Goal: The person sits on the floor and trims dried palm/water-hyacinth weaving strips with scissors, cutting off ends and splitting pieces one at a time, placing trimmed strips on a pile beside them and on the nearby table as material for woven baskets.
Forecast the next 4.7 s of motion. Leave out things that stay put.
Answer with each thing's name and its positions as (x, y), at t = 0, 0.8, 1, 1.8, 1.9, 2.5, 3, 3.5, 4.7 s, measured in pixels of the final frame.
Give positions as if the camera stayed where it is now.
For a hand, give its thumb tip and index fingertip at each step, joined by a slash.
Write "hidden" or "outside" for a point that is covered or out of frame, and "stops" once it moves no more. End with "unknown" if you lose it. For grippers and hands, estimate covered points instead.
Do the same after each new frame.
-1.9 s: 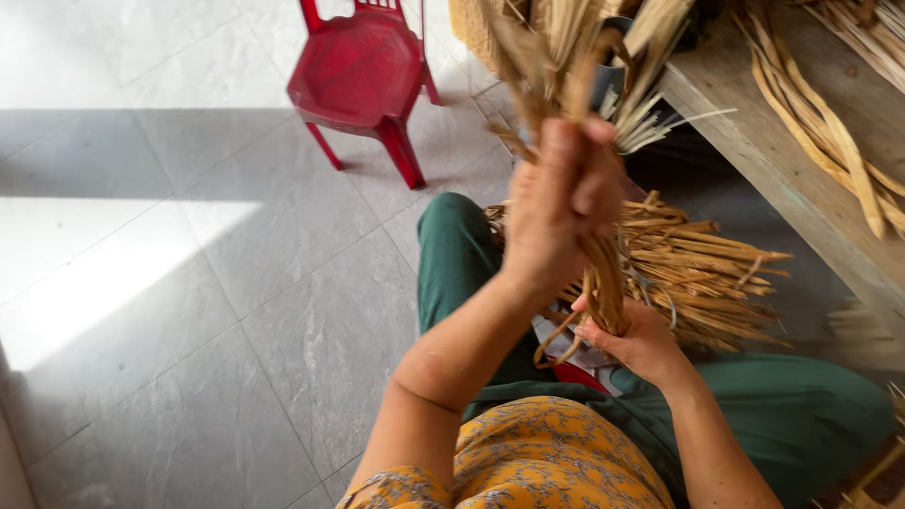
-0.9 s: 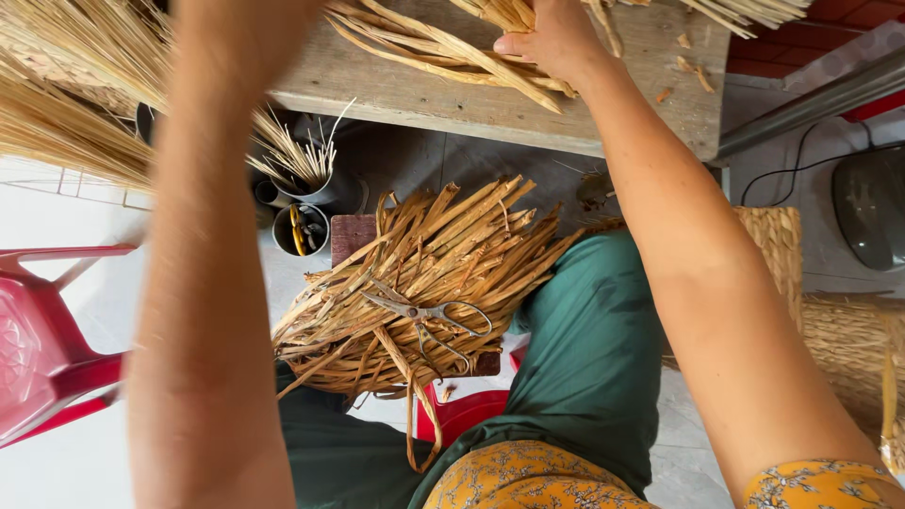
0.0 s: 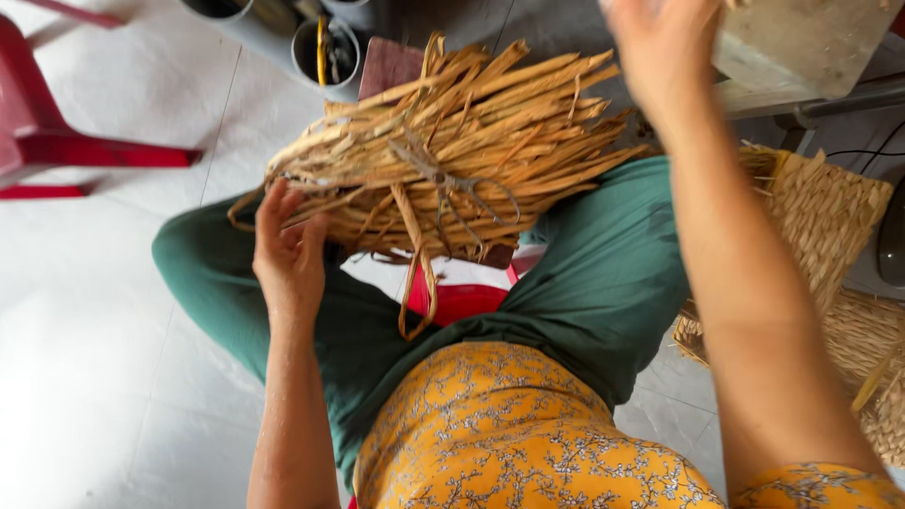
bundle of long dried hyacinth strips: outside outside (757, 33) stops
metal scissors: (438, 178) (444, 159) (444, 157) (455, 146) (463, 138) (546, 75) (702, 50) (655, 88) (567, 237)
single bent dried hyacinth strip: (417, 252) (411, 213) (402, 213) (399, 211) (392, 214) (459, 179) (537, 135) (530, 175) (539, 232)
left hand: (322, 220)/(286, 186) (429, 251)/(408, 239) (412, 236)/(404, 226) (405, 237)/(412, 234) (399, 244)/(406, 240) (344, 206)/(298, 187) (314, 240)/(274, 215) (375, 204)/(357, 185) (541, 247)/(550, 229)

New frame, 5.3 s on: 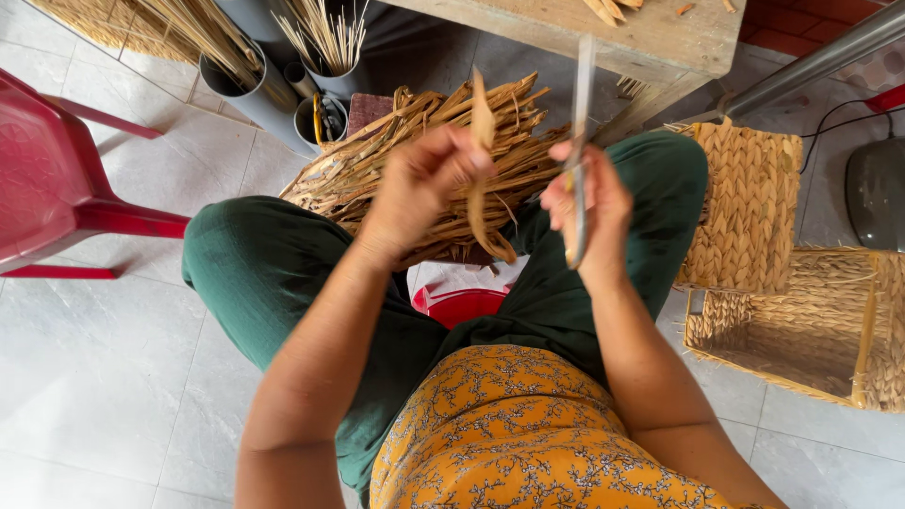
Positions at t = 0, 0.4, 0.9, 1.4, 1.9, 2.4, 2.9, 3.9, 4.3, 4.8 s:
metal scissors: (578, 153) (584, 61) (560, 74) (554, 77) (576, 73) (579, 77) (564, 84) (588, 79) (577, 86) (481, 121)
single bent dried hyacinth strip: (481, 163) hidden hidden hidden hidden (370, 128) stops
handful of untrimmed dried strips: hidden hidden (413, 133) (408, 131) (367, 83) (407, 188) (450, 162) (428, 174) hidden hidden
small bunch of pointed dried strips: hidden hidden hidden hidden hidden hidden hidden hidden (445, 146) (439, 123)
left hand: (477, 152)/(484, 147) (377, 28)/(348, 36) (406, 147)/(383, 134) (408, 152)/(385, 136) (368, 112)/(357, 108) (398, 210)/(395, 188) (446, 204)/(450, 145) (471, 228)/(469, 213) (455, 167)/(461, 151) (455, 139)/(447, 135)
right hand: (546, 187)/(560, 151) (568, 56)/(562, 51) (541, 86)/(537, 79) (534, 89)/(533, 84) (555, 78)/(553, 76) (559, 79)/(556, 77) (546, 87)/(544, 85) (570, 77)/(564, 73) (548, 112)/(557, 81) (464, 172)/(487, 117)

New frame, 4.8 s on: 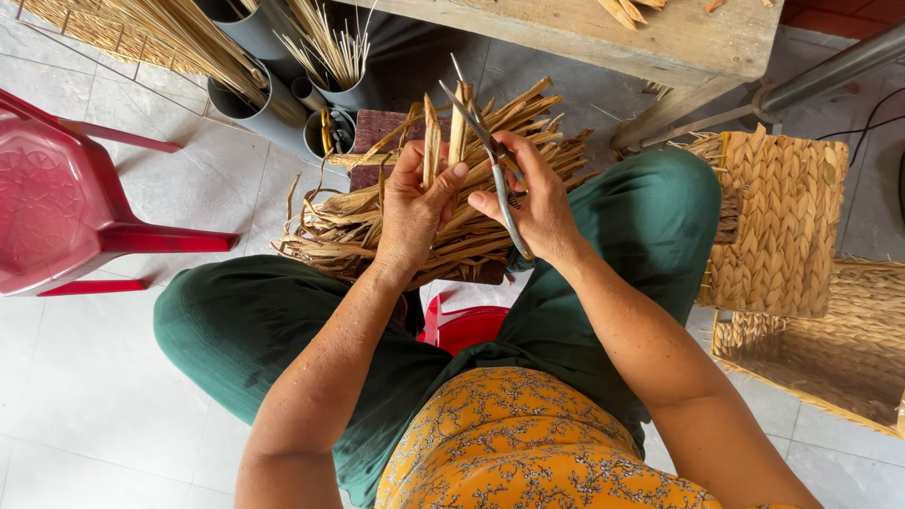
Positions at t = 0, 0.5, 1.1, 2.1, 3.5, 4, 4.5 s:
metal scissors: (488, 144) (495, 147) (612, 102) (577, 103) (523, 125) (615, 100) (637, 96)
small bunch of pointed dried strips: (443, 148) (454, 150) (457, 154) (464, 166) (442, 150) (470, 218) (452, 165)
left hand: (460, 165)/(451, 161) (475, 169)/(475, 155) (476, 171)/(463, 169) (484, 189)/(469, 169) (461, 150)/(467, 136) (514, 232)/(501, 213) (477, 182)/(476, 177)
right hand: (470, 198)/(494, 139) (473, 189)/(495, 141) (594, 106)/(585, 94) (522, 145)/(548, 99) (505, 154)/(509, 133) (601, 104)/(587, 90) (578, 118)/(603, 81)

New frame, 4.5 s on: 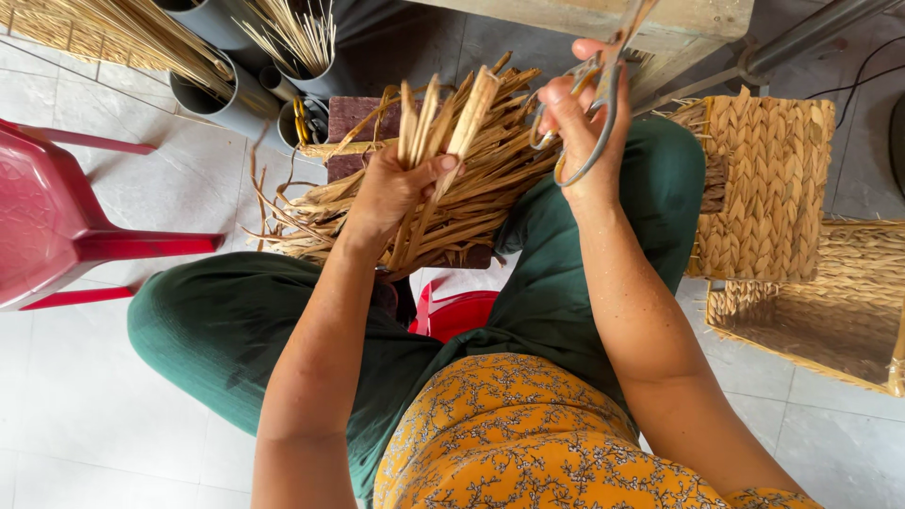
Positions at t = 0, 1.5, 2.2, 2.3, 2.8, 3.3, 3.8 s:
metal scissors: (612, 64) (458, 124) (450, 135) (450, 135) (455, 133) (548, 85) (527, 92)
small bunch of pointed dried strips: (428, 148) (397, 143) stops
left hand: (455, 165)/(455, 160) (420, 127)/(423, 125) (416, 125)/(422, 125) (416, 124)/(422, 124) (412, 118)/(420, 110) (418, 136)/(407, 134) (418, 144)/(414, 134)
right hand: (553, 91)/(576, 50) (441, 177)/(461, 112) (432, 190)/(450, 128) (434, 188)/(450, 131) (440, 181)/(450, 135) (523, 99)/(519, 85) (489, 122)/(500, 94)

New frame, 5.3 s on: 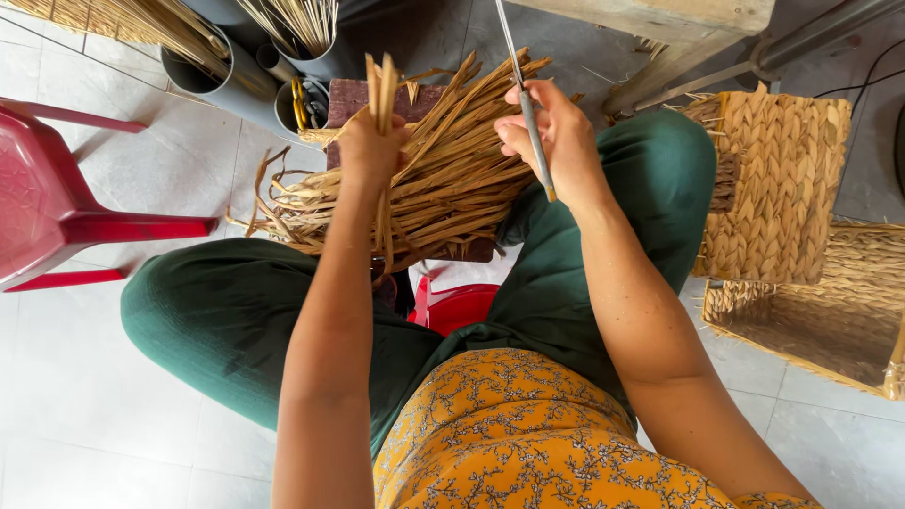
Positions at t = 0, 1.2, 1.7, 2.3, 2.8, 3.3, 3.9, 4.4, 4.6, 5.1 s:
metal scissors: (523, 93) (476, 142) (456, 137) (457, 128) (472, 120) (579, 66) (580, 55) (583, 57) (562, 63) (466, 113)
small bunch of pointed dried strips: (380, 127) (349, 131) (346, 136) (401, 143) (406, 136) (393, 129) (393, 140) (396, 156) (394, 148) (394, 143)
left hand: (407, 129)/(398, 127) (355, 96)/(361, 72) (355, 102)/(368, 85) (424, 123)/(433, 111) (424, 109)/(434, 95) (415, 110)/(399, 110) (421, 134)/(425, 132) (427, 165)/(429, 158) (429, 153)/(428, 142) (425, 126)/(425, 121)
right hand: (499, 128)/(510, 95) (462, 193)/(454, 158) (442, 192)/(448, 126) (442, 179)/(456, 122) (455, 158)/(466, 118) (564, 70)/(547, 69) (531, 91)/(550, 54) (526, 109)/(547, 51) (506, 118)/(527, 61) (450, 163)/(470, 101)

